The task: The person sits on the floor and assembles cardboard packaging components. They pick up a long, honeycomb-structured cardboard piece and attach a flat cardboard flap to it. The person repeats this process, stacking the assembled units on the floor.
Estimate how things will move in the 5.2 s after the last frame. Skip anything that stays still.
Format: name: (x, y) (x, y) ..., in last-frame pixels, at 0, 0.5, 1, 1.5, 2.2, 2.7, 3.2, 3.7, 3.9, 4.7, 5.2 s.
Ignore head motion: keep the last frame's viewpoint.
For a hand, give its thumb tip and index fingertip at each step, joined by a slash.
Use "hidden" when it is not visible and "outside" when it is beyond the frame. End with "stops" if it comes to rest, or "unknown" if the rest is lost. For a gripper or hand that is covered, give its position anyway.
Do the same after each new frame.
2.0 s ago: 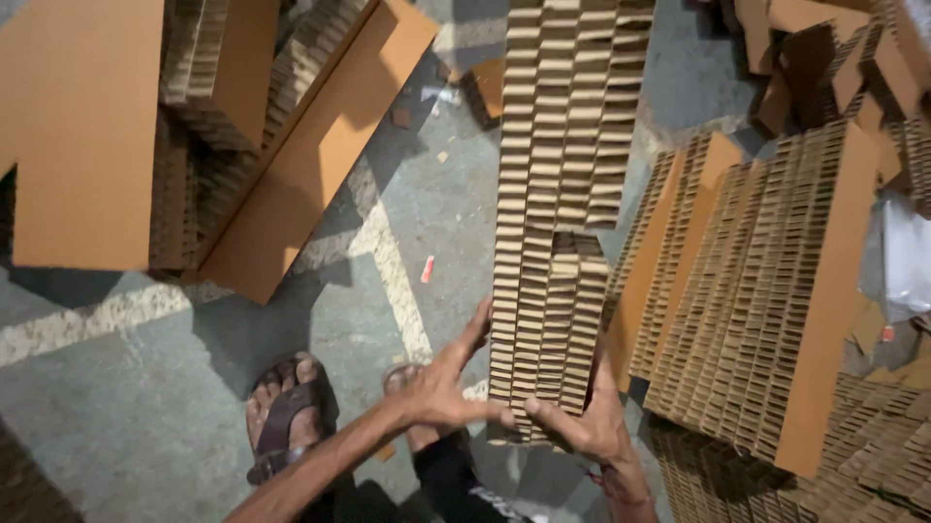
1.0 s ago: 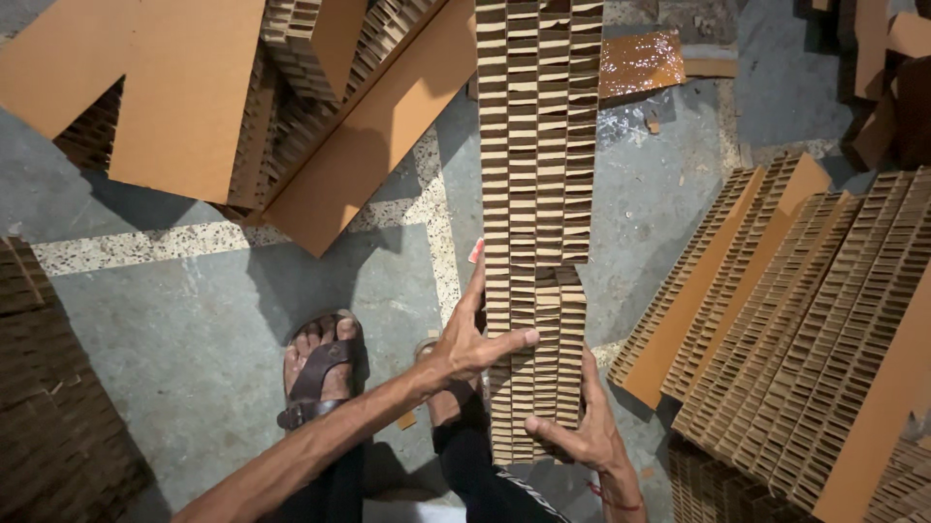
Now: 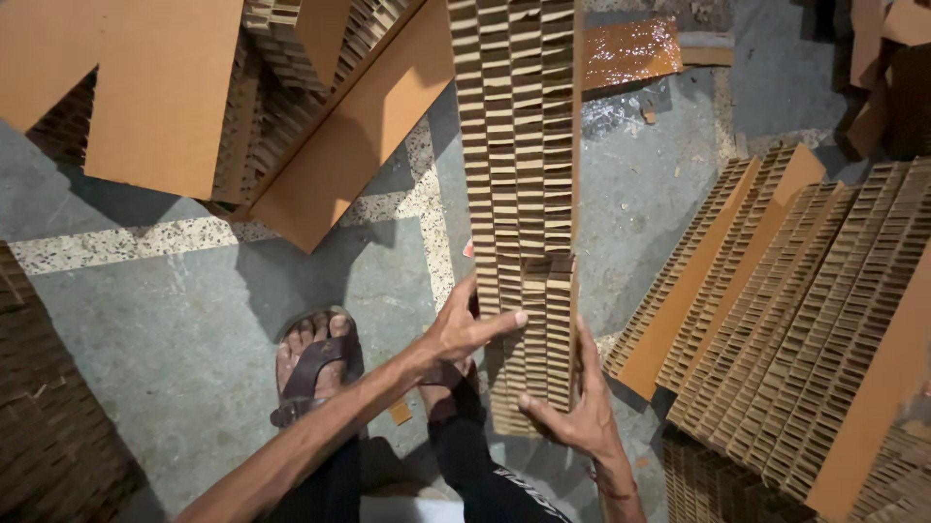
notched honeycomb cardboard assembly: (524, 225) (530, 232) (531, 223) (545, 214) (547, 215) (564, 217) (559, 215) (524, 222) (524, 222) (532, 208) (525, 208)
left hand: (520, 318)/(521, 273) (506, 309)/(510, 264) (489, 295)/(489, 257) (451, 309)/(462, 272) (454, 309)/(465, 272) (453, 301)/(463, 273) (448, 298)/(458, 272) (456, 289)/(455, 262) (460, 288)/(459, 262) (458, 288)/(455, 266) (453, 285)/(452, 269)
right hand: (525, 397)/(578, 317) (527, 374)/(594, 321) (518, 382)/(607, 335) (529, 375)/(610, 326) (532, 396)/(619, 355) (597, 377)/(581, 378) (590, 363)/(573, 369) (568, 372)/(660, 349) (517, 339)/(599, 287) (511, 303)/(584, 256) (492, 210)/(575, 145)

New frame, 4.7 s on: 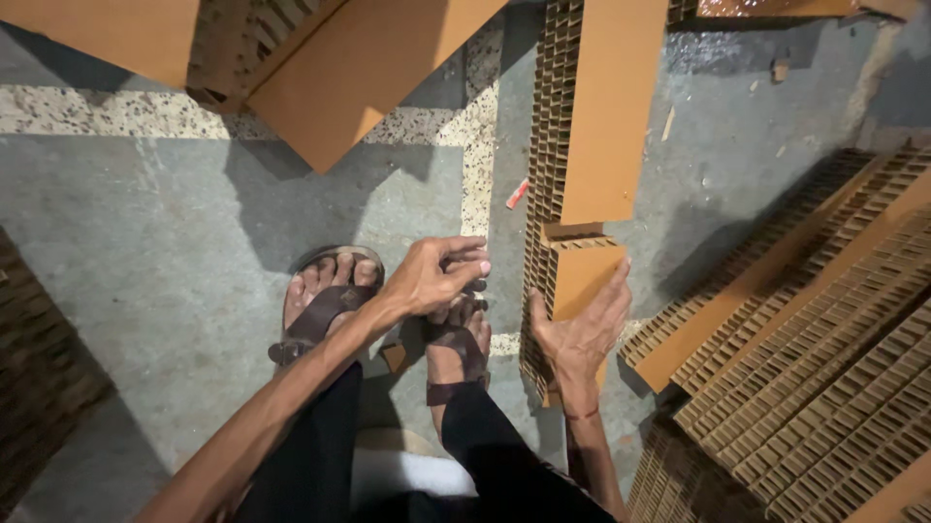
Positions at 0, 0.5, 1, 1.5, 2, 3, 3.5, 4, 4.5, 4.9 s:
notched honeycomb cardboard assembly: (588, 196) (587, 197) (578, 205) (576, 206) (576, 207) (563, 198) (542, 196) (579, 177) (589, 164) (622, 169)
left hand: (483, 269)/(480, 241) (477, 264)/(474, 242) (473, 265)/(472, 242) (475, 265)/(472, 246) (475, 264)/(470, 244) (491, 281)/(480, 250) (507, 333)/(496, 281) (522, 316)/(524, 266) (539, 324)/(548, 280) (547, 299)/(547, 264)
right hand: (534, 293)/(632, 262) (543, 189)/(671, 138) (547, 163)/(636, 102) (546, 162)/(634, 103) (541, 160)/(627, 101) (622, 269)/(587, 270) (579, 300)/(536, 299) (606, 306)/(561, 297) (600, 321)/(582, 317) (611, 328)/(589, 319)

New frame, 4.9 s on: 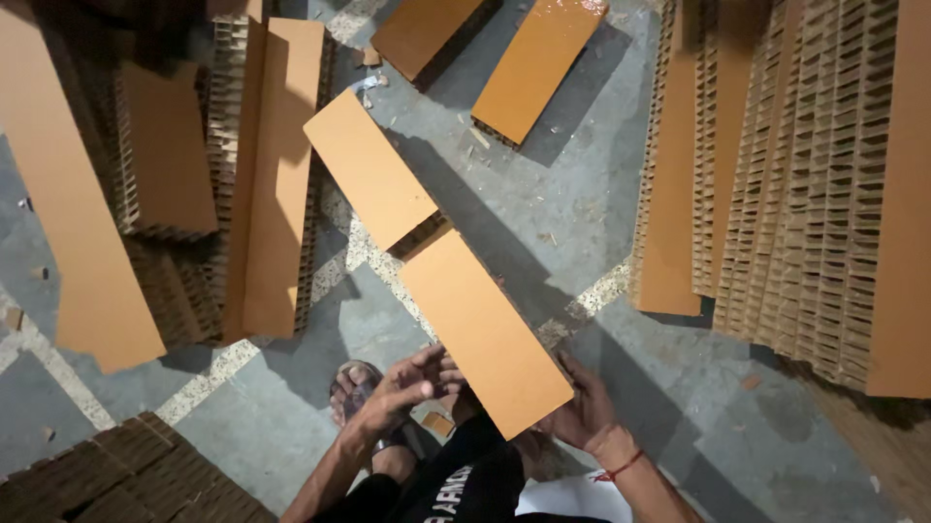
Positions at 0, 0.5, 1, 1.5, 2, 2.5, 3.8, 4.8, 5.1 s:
notched honeycomb cardboard assembly: (429, 247) (440, 248) (404, 265) (139, 302) outside outside outside outside outside
left hand: (429, 387)/(452, 343) (411, 360)/(435, 333) (356, 364)/(376, 327) (15, 428)/(50, 329) outside outside outside outside outside
right hand: (564, 356)/(525, 365) (585, 368)/(533, 367) (605, 396)/(522, 392) (448, 413)/(376, 418) (71, 501)/(72, 458) outside outside outside outside

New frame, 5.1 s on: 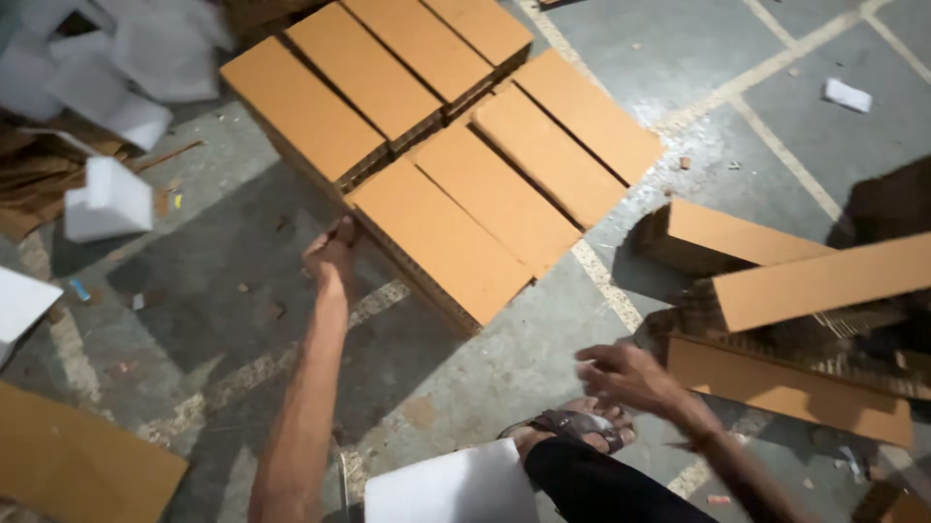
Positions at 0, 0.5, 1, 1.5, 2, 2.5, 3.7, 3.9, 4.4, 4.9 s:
long honeycomb cardboard strip: (786, 392) (786, 392) (786, 392) (786, 392) outside outside outside outside outside outside
left hand: (345, 220)/(343, 219) (348, 217)/(352, 217) (397, 231)/(389, 242) (551, 351)/(549, 327) (736, 383)/(754, 338) (687, 414)/(707, 381) (811, 414)/(816, 361) (872, 328)/(838, 253) outside outside
right hand: (588, 371)/(581, 358) (771, 446)/(763, 426) (774, 471)/(774, 449) outside/(844, 514) outside/(736, 512) outside outside outside outside outside

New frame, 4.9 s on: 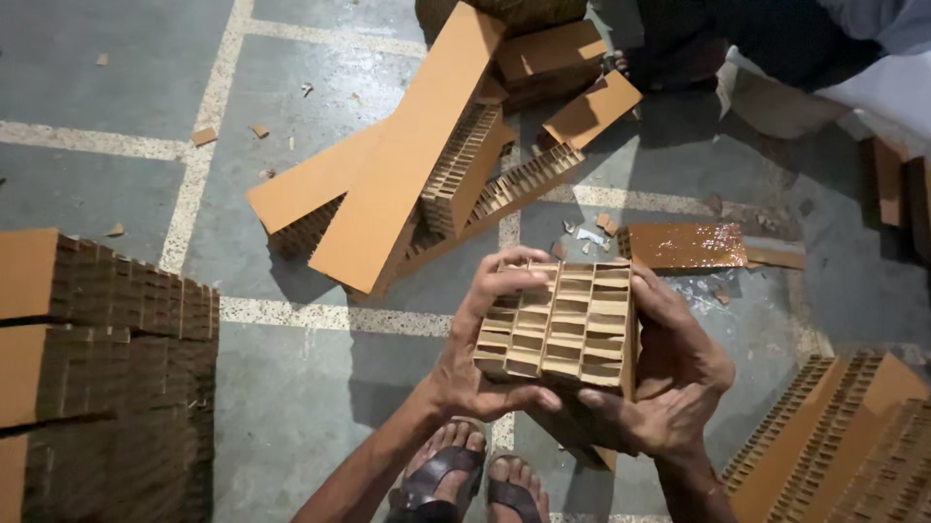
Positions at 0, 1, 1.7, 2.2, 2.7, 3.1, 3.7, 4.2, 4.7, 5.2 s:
long honeycomb cardboard strip: (516, 334) (525, 328) (561, 300) (571, 341) (574, 358) stops
short glued honeycomb block: (592, 331) (586, 303) (596, 241) (606, 277) (605, 287) stops
left hand: (550, 403)/(540, 280) (560, 367)/(542, 260) (571, 283)/(559, 241) (584, 308)/(565, 274) (586, 313)/(565, 285) (586, 317)/(566, 294) (585, 317)/(576, 301) (586, 323)/(575, 310) stops
right hand: (590, 391)/(636, 281) (583, 357)/(621, 247) (588, 313)/(628, 201) (595, 330)/(603, 265) (592, 331)/(601, 282) (592, 333)/(606, 283) (591, 333)/(609, 281) stops

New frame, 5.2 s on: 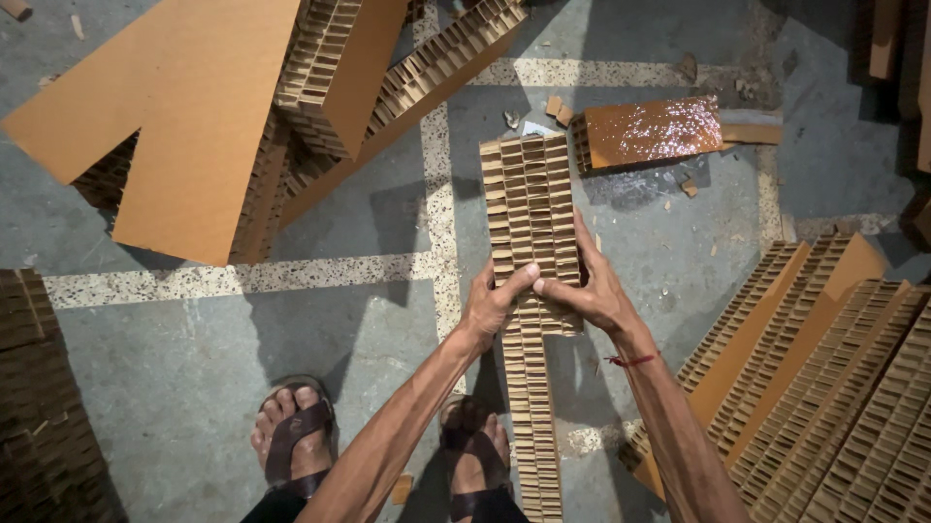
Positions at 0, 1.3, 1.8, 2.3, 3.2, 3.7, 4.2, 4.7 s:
long honeycomb cardboard strip: (522, 327) (512, 321) (504, 316) (498, 329) (475, 286) stops
short glued honeycomb block: (553, 232) (542, 232) (531, 224) (504, 226) (481, 205) stops
short glued honeycomb block: (649, 134) (649, 134) (649, 134) (649, 134) (649, 134) (646, 107) (638, 377) (572, 327)
left hand: (533, 270)/(523, 244) (526, 269)/(529, 251) (514, 272)/(533, 270) (501, 333)/(473, 291) (511, 351)/(428, 286) (503, 359)/(432, 285) (486, 340)/(424, 294) (494, 355)/(431, 300)
right hand: (541, 284)/(567, 203) (533, 282)/(566, 205) (526, 279)/(562, 194) (475, 289)/(541, 203) (558, 188)/(589, 75) (618, 159)/(636, 71) (617, 469)/(663, 429) (534, 403)/(609, 385)

